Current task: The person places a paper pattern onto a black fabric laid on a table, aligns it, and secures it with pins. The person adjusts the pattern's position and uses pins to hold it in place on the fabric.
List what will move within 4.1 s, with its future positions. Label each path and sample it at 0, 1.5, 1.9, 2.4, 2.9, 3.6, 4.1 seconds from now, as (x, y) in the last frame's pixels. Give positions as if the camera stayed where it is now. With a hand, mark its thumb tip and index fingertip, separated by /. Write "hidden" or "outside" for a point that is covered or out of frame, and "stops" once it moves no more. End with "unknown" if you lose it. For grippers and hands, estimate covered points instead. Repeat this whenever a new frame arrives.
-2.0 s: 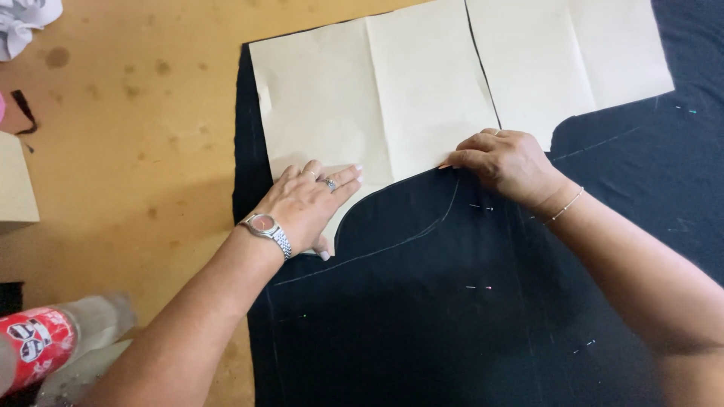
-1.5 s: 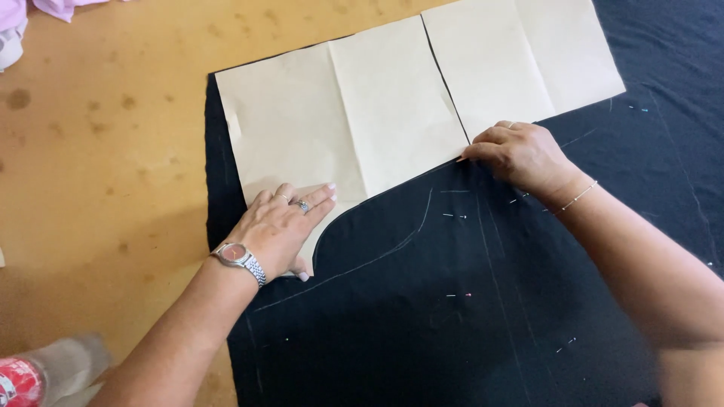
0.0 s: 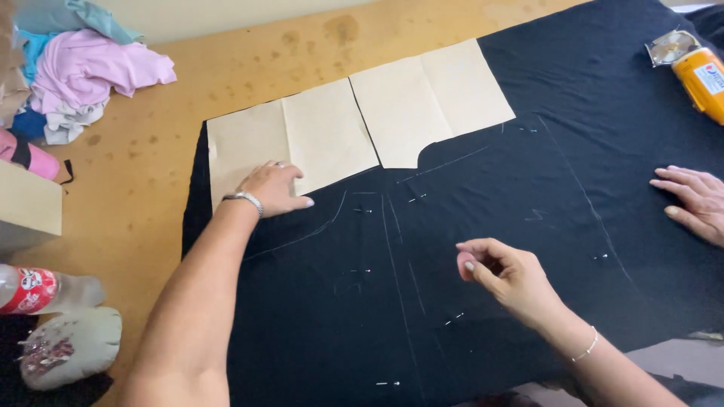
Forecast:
orange-pink tailor's chalk: (465, 266) (374, 141) (365, 113) (348, 78) (400, 122) (380, 159) (414, 163)
left hand: (312, 202)/(301, 179) (399, 206)/(391, 163) (398, 205)/(390, 161) (403, 208)/(391, 163) (398, 203)/(388, 160) (385, 198)/(379, 141) (385, 197)/(381, 144)
right hand: (465, 263)/(458, 249) (372, 135)/(377, 139) (361, 106)/(365, 111) (355, 71)/(349, 76) (399, 118)/(400, 117) (387, 159)/(387, 163) (421, 161)/(421, 165)

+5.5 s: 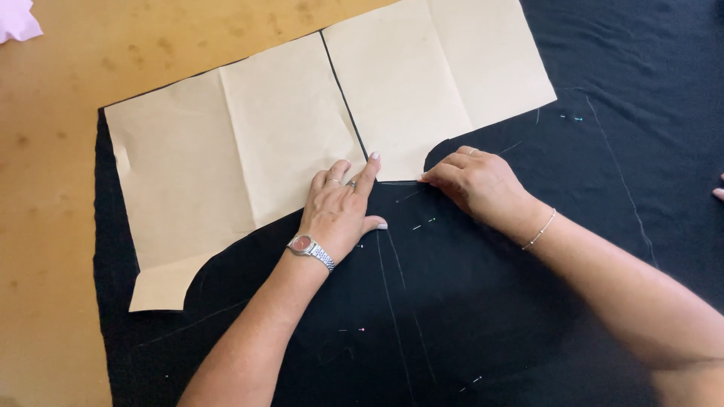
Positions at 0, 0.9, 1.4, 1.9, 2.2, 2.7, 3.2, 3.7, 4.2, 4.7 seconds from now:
orange-pink tailor's chalk: (422, 180) (463, 178) (434, 172) (433, 161) (437, 151) (443, 143) (481, 131) (515, 120) (659, 151) (558, 175)
left hand: (380, 224)/(374, 157) (418, 168)/(421, 147) (402, 185)/(442, 134) (403, 182)/(463, 112) (405, 181)/(462, 110) (405, 180)/(461, 112) (406, 176)/(466, 114) (406, 175)/(465, 113) (399, 175)/(461, 117) (396, 175)/(459, 116)
right hand: (434, 180)/(432, 184) (470, 176)/(467, 181) (437, 165)/(444, 174) (435, 153)/(443, 163) (445, 145)/(453, 152) (451, 139)/(461, 146) (490, 131)/(492, 132) (526, 118)/(525, 121) (658, 153)/(661, 137) (565, 192)/(552, 190)

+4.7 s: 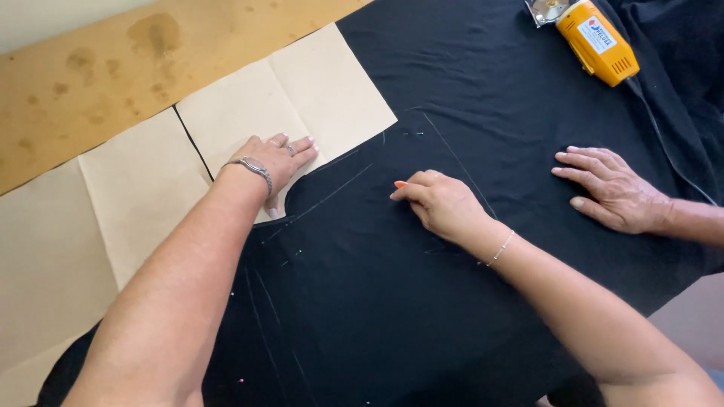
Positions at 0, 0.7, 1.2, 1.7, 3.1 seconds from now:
orange-pink tailor's chalk: (399, 184) (378, 155) (364, 136) (373, 134) outside
left hand: (264, 214)/(315, 149) (265, 206)/(314, 150) (337, 125)/(332, 123) (371, 96)/(349, 71) (353, 98)/(333, 63)
right hand: (410, 198)/(399, 199) (364, 157)/(361, 139) (368, 154)/(366, 146) (382, 147)/(370, 143) (356, 24)/(357, 9)

